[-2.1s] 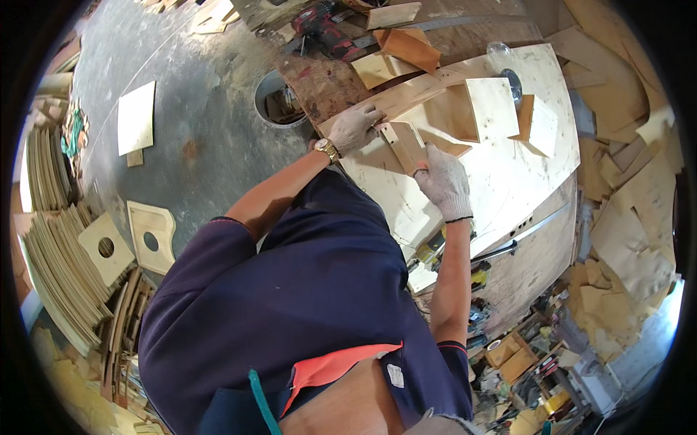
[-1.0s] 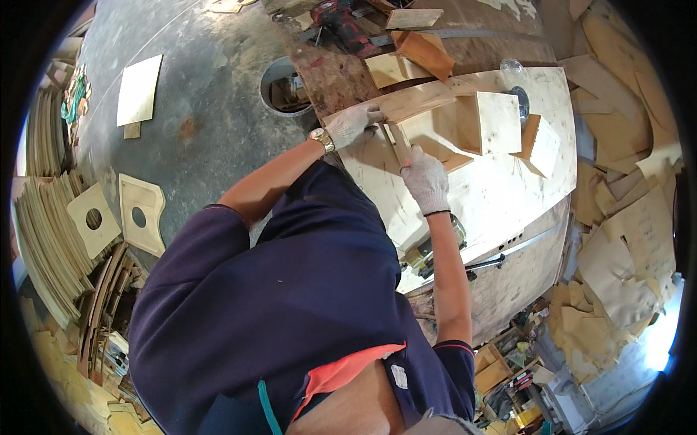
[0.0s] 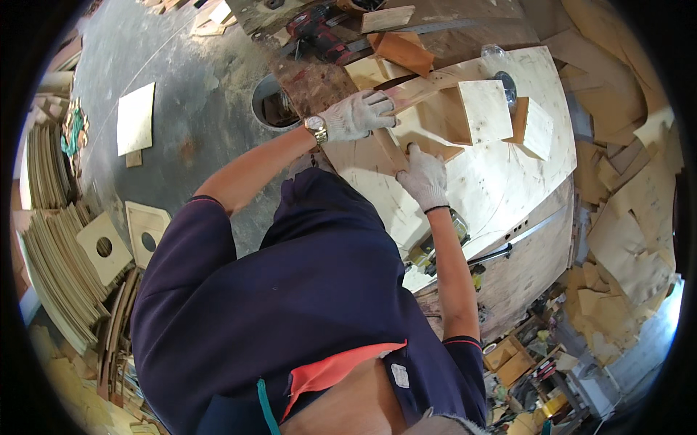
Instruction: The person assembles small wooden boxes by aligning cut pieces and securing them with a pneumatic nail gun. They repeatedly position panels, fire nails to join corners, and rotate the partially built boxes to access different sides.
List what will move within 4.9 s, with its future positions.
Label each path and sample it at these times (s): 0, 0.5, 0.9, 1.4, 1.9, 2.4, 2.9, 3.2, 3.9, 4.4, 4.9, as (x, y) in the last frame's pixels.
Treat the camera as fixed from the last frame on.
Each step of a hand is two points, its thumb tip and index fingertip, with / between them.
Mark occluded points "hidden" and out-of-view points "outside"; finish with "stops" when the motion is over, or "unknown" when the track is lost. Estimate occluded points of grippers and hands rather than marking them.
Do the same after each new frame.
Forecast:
partly built plywood box: (429, 117) (429, 127) (430, 132) (421, 130) (417, 128) (419, 127) stops
large yellow pneumatic nail gun: (436, 244) (436, 244) (436, 244) (436, 244) (436, 244) (436, 244) (436, 244) (445, 239) (439, 232) (418, 210) (427, 216)
left hand: (370, 127)/(389, 123) (370, 122)/(378, 121) (395, 175)/(410, 161) (396, 162)/(400, 154) (393, 158)/(399, 152) (393, 154)/(394, 144) (390, 151)/(394, 145) (389, 152)/(396, 148) (392, 158)/(406, 142) (392, 153)/(410, 140) (390, 153)/(410, 138)
right hand: (399, 172)/(409, 158) (396, 175)/(401, 160) (434, 179)/(445, 167) (393, 168)/(396, 161) (394, 162)/(393, 162) (391, 161)/(391, 159) (408, 181)/(409, 181) (415, 216)/(425, 218) (436, 231)/(445, 226) (417, 203)/(411, 194) (423, 208)/(419, 199)

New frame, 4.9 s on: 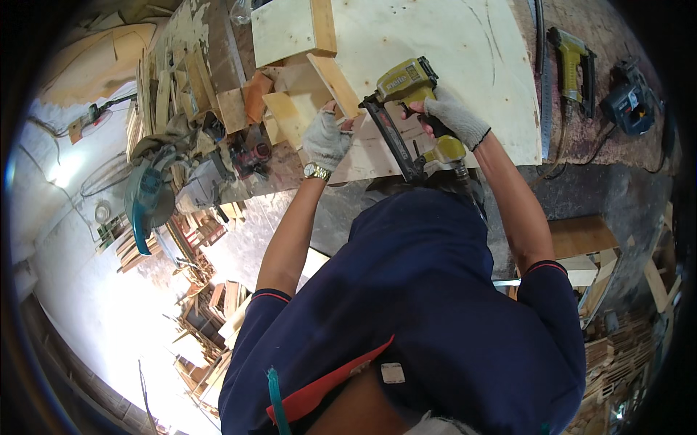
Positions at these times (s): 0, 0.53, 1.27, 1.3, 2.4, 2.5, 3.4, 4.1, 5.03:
partly built plywood box: (310, 99) (310, 100) (318, 98) (317, 99) (361, 59) (363, 55) (327, 93) stops
small plywood panel with drilled holes: hidden hidden hidden hidden (340, 81) (336, 74) (327, 88) (331, 88) (334, 92)
large yellow pneumatic nail gun: (415, 107) (408, 110) (472, 95) (472, 95) (464, 93) stops
left hand: (350, 120)/(333, 101) (365, 133)/(317, 92) (371, 118)/(354, 117) (371, 120)/(355, 119) (331, 122)/(339, 130) (322, 119)/(329, 117) (347, 132)/(325, 108) (336, 105)/(346, 63) (353, 129)/(361, 65)
right hand: (410, 106)/(406, 101) (404, 111)/(401, 105) (476, 92)/(484, 84) (479, 94)/(491, 85) (333, 90)/(364, 82) (331, 98)/(355, 79) (371, 109)/(375, 98) (372, 97)/(378, 87) (357, 127)/(375, 66)

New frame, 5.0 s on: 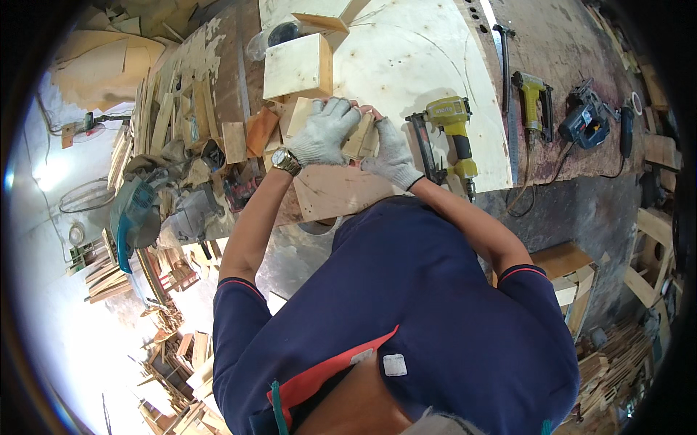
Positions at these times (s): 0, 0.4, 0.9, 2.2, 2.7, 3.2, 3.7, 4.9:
large yellow pneumatic nail gun: (448, 132) (448, 132) (448, 132) (446, 133) (409, 112) (390, 114) (427, 116) (434, 154)
left hand: (352, 163)/(364, 106) (351, 163)/(365, 115) (351, 160)/(363, 114) (361, 154)/(368, 118) (367, 154)/(378, 114) (369, 153)/(384, 110) (373, 158)/(379, 105) (371, 141)/(346, 93)
right hand: (353, 163)/(373, 110) (356, 163)/(370, 121) (357, 162)/(370, 119) (447, 137)/(458, 125) (434, 120)/(426, 93) (415, 126)/(410, 95) (449, 124)/(438, 94) (426, 180)/(432, 133)

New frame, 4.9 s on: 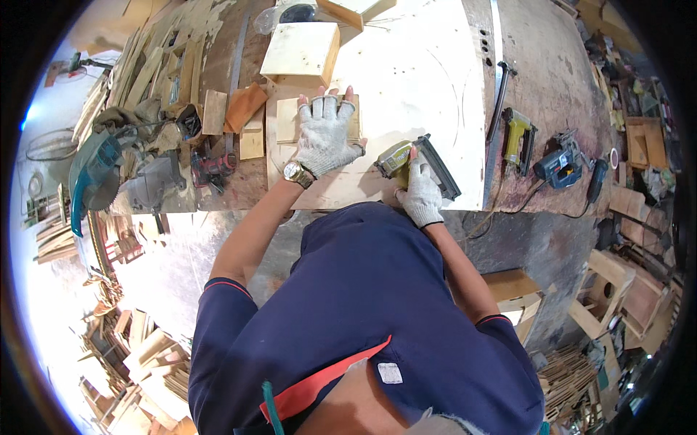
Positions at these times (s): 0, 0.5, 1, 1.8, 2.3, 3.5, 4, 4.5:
partly built plywood box: (317, 121) (317, 121) (320, 117) (344, 117) (343, 119) (346, 119) (324, 123) (322, 125)
large yellow pneumatic nail gun: (415, 166) (412, 168) (416, 165) (412, 171) (412, 171) (412, 171) (411, 165) (391, 129)
black claw hammer: (498, 102) (498, 102) (498, 102) (506, 104) (333, 138) (345, 146) stops
left hand: (358, 140)/(348, 89) (354, 138)/(348, 91) (363, 136)/(358, 86) (350, 153)/(315, 124) (346, 154)/(323, 130) (350, 160)/(299, 131) (329, 146)/(333, 96) (330, 107)/(321, 101)
right hand: (400, 189)/(416, 146) (398, 191)/(414, 146) (409, 188)/(426, 140) (510, 113)/(508, 118) (409, 140)/(407, 144) (433, 139)/(437, 145) (408, 188)/(425, 143) (414, 137)/(419, 123)

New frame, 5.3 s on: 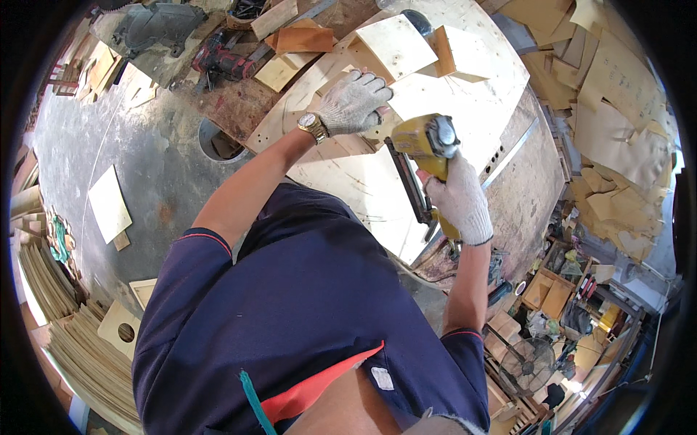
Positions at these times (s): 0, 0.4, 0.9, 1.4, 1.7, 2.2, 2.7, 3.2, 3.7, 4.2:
partly built plywood box: (359, 115) (365, 111) (379, 116) (369, 124) (349, 136) (367, 131) (367, 125) (366, 126) (365, 123) (363, 121)
large yellow pneumatic nail gun: (426, 160) (445, 216) (443, 237) (442, 219) (446, 227) (441, 199) (431, 177) (422, 175) (410, 176) (400, 175)
left hand: (383, 111)/(383, 101) (353, 136)/(394, 110) (404, 151)/(424, 124) (401, 146)/(406, 136) (374, 168)/(399, 136) (356, 160)/(386, 126) (358, 161)/(388, 125) (358, 163)/(390, 126) (369, 134)/(387, 116) (365, 134)/(388, 115)
right hand: (426, 166)/(437, 148) (431, 217)/(442, 208) (427, 241)/(438, 235) (427, 226)/(440, 215) (431, 233)/(440, 227) (431, 204)/(439, 193) (424, 183)/(433, 172) (415, 184)/(426, 173) (401, 185)/(412, 174) (389, 184)/(404, 170)

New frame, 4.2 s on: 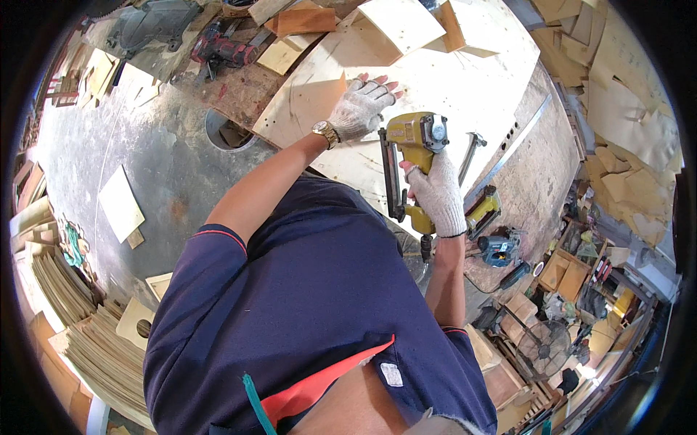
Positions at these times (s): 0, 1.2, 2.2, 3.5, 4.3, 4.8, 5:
partly built plywood box: (372, 100) (367, 111) (359, 83) (381, 115) stops
large yellow pneumatic nail gun: (415, 152) (431, 183) (441, 183) stops
reddish-brown plywood panel: (306, 22) (306, 22) (306, 22) (306, 18) (374, 145) (353, 152) (353, 149)
left hand: (376, 113)/(399, 93) (382, 81)/(368, 70) (355, 121)/(349, 115) (326, 46)/(315, 44) (334, 107)/(343, 117) (315, 134)/(318, 137) (317, 140)/(317, 122)
right hand: (404, 163)/(419, 148) (406, 198)/(436, 176) (371, 156)/(390, 137) (415, 172)/(423, 159) (402, 163)/(395, 149) (380, 175)/(383, 166) (380, 171)/(384, 163)

